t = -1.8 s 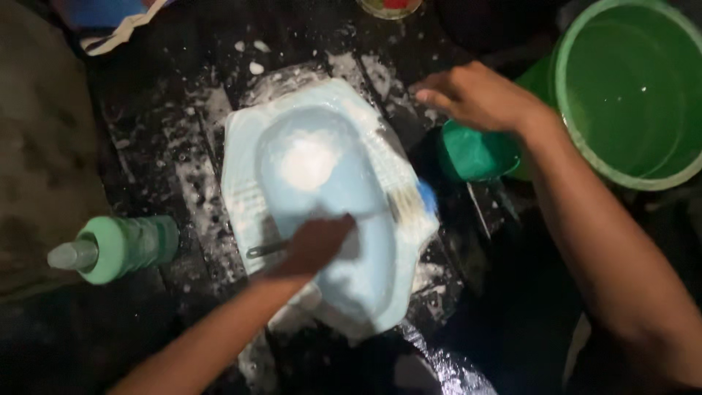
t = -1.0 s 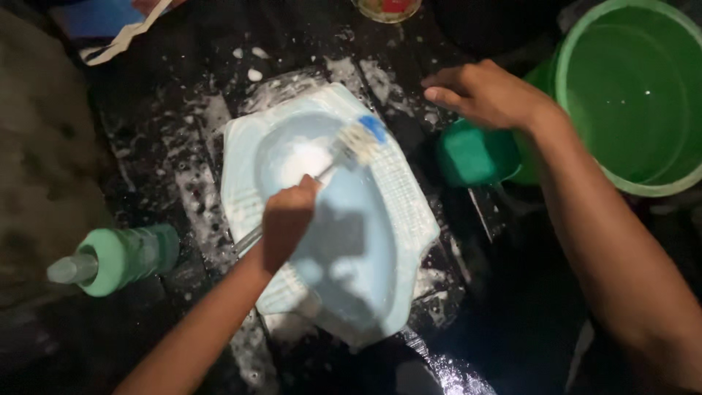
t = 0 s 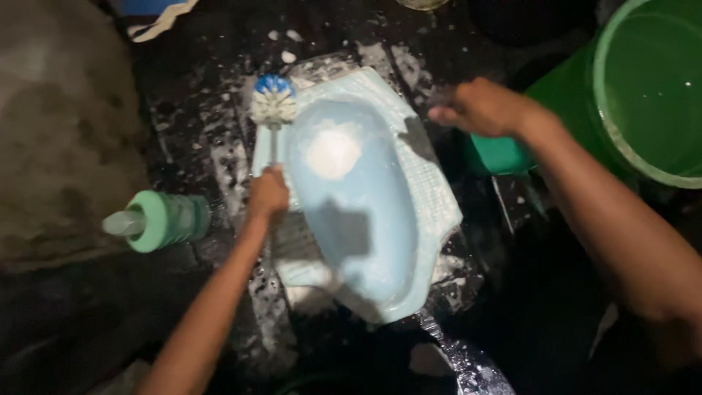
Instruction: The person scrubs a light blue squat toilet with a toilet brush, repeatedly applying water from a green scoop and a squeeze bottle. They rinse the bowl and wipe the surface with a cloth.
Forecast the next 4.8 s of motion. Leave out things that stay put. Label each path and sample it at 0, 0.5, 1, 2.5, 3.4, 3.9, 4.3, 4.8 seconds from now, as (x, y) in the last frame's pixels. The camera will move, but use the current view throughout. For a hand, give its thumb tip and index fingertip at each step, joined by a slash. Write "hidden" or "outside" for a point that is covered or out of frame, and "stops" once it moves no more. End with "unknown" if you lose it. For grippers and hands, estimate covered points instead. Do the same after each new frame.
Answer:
toilet brush with blue and white bristles: (273, 148) (320, 157) (349, 139) (344, 213) (351, 228) (344, 201) (335, 203) (331, 185)
left hand: (279, 165)/(281, 171) (329, 169)/(333, 191) (279, 203)/(278, 205) (160, 175)/(143, 183) (168, 180)/(148, 179) (169, 175)/(154, 171) (165, 174)/(149, 174) (163, 178)/(150, 179)
right hand: (432, 117)/(430, 103) (342, 184)/(337, 182) (364, 157)/(373, 159) (367, 220)/(378, 208) (373, 221)/(375, 208) (366, 219)/(371, 204) (351, 190)/(365, 176) (350, 180)/(361, 173)

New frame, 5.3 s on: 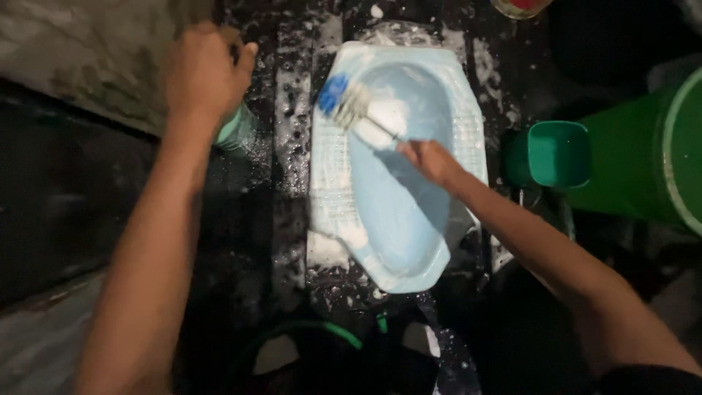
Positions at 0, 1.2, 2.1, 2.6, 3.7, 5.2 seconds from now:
toilet brush with blue and white bristles: (388, 133) (391, 210) (398, 212) (373, 216) (350, 163) (358, 148)
left hand: (250, 51)/(233, 52) (245, 57)/(233, 54) (243, 50)/(227, 50) (247, 57)/(238, 52) (368, 165)/(365, 160) (375, 134)/(370, 112)
right hand: (396, 154)/(405, 155) (406, 204)/(415, 193) (422, 205)/(420, 195) (382, 201)/(383, 185) (383, 186)/(380, 190) (518, 286)/(510, 277)

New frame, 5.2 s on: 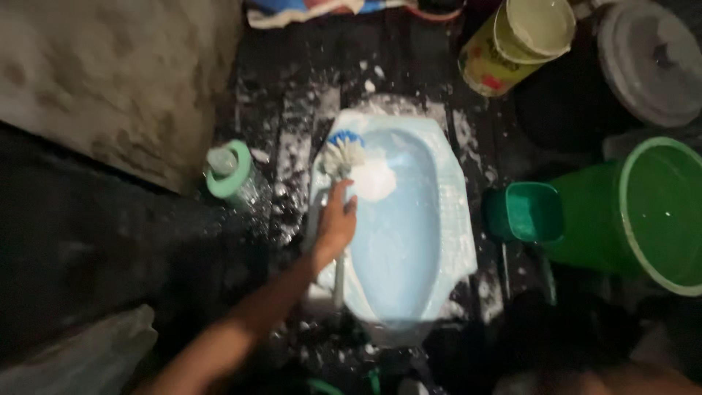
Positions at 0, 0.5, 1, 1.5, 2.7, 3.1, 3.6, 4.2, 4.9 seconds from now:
toilet brush with blue and white bristles: (342, 203) (336, 201) (344, 202) (363, 182) (358, 249) (361, 210) (355, 247) (365, 243) (367, 216)
left hand: (358, 190)/(354, 170) (351, 192)/(346, 174) (349, 190)/(342, 182) (312, 149)/(301, 164) (233, 126)/(216, 121) (234, 129)/(215, 124) (239, 127)/(219, 121) (239, 132)/(220, 124) (232, 132)/(216, 127)
right hand: (482, 348)/(476, 338) (454, 316)/(444, 287) (344, 207)/(346, 205) (378, 197)/(384, 196) (370, 239)/(370, 225) (376, 221)/(381, 214) (363, 240)/(370, 230) (372, 224)/(379, 209) (374, 239)/(379, 228)

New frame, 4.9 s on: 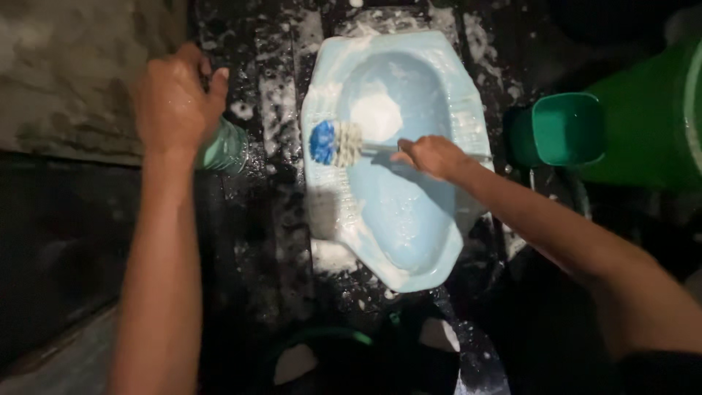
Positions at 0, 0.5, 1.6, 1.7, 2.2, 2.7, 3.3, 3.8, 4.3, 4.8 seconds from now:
toilet brush with blue and white bristles: (387, 150) (374, 145) (379, 99) (390, 77) (384, 171) (389, 190) (378, 178) (366, 113) (381, 99) (394, 75)
left hand: (220, 75)/(201, 72) (220, 74)/(198, 72) (226, 76)/(204, 78) (223, 75)/(205, 77) (224, 69)/(202, 70) (217, 69)/(195, 69) (224, 62)/(202, 65) (222, 71)/(201, 72) (279, 90)/(266, 85) (377, 129)/(370, 115)
right hand: (397, 174)/(402, 162) (383, 144)/(391, 138) (390, 94)/(401, 99) (389, 97)/(401, 106) (392, 183)/(401, 168) (396, 192)/(396, 175) (386, 167)/(394, 160) (371, 128)/(381, 131) (375, 103)/(376, 128) (394, 76)/(381, 98)

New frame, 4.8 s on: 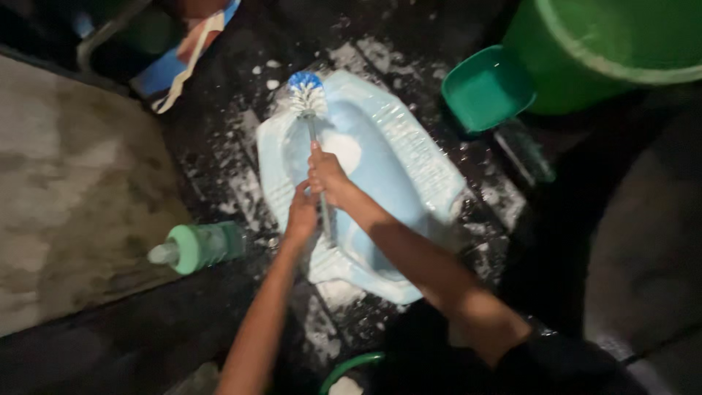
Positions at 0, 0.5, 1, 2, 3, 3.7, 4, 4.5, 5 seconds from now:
toilet brush with blue and white bristles: (314, 143) (348, 161) (334, 137) (382, 206) (333, 197) (335, 160) (311, 148) (307, 152) (359, 188)
left hand: (317, 191)/(312, 181) (321, 187)/(325, 164) (304, 167)/(311, 140) (344, 238)/(356, 203) (306, 243)/(320, 206) (316, 208)/(331, 177) (291, 206)/(311, 175) (300, 203)/(306, 170) (330, 210)/(331, 178)
right hand: (315, 143)/(313, 165) (417, 73)/(410, 69) (424, 8)/(422, 25) (419, 105)/(427, 113) (425, 91)/(426, 83) (427, 86)/(427, 75) (431, 89)/(429, 79) (429, 96)/(408, 87) (397, 87)/(380, 54)

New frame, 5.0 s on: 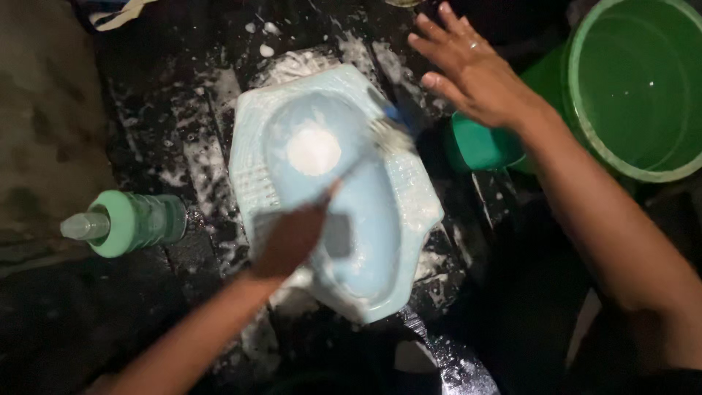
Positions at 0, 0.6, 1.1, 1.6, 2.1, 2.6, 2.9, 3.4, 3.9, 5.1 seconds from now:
toilet brush with blue and white bristles: (343, 178) (342, 206) (350, 238) (390, 252) (404, 202) (394, 172) (374, 200) (402, 241) (405, 253) (416, 246)
left hand: (306, 196)/(315, 161) (288, 255)/(320, 224) (303, 275)/(326, 239) (407, 274)/(402, 264) (190, 163)/(210, 145) (95, 177)/(79, 169) (94, 179)/(77, 172) (105, 187)/(91, 178) (102, 191)/(77, 176) (102, 190)/(78, 183)
right hand: (423, 81)/(412, 38) (437, 51)/(434, 38) (442, 72)/(428, 42) (397, 248)/(421, 266) (442, 188)/(438, 175) (406, 200)/(417, 190) (395, 209)/(403, 206) (417, 245)/(431, 240) (420, 257)/(425, 247) (444, 244)/(439, 226)

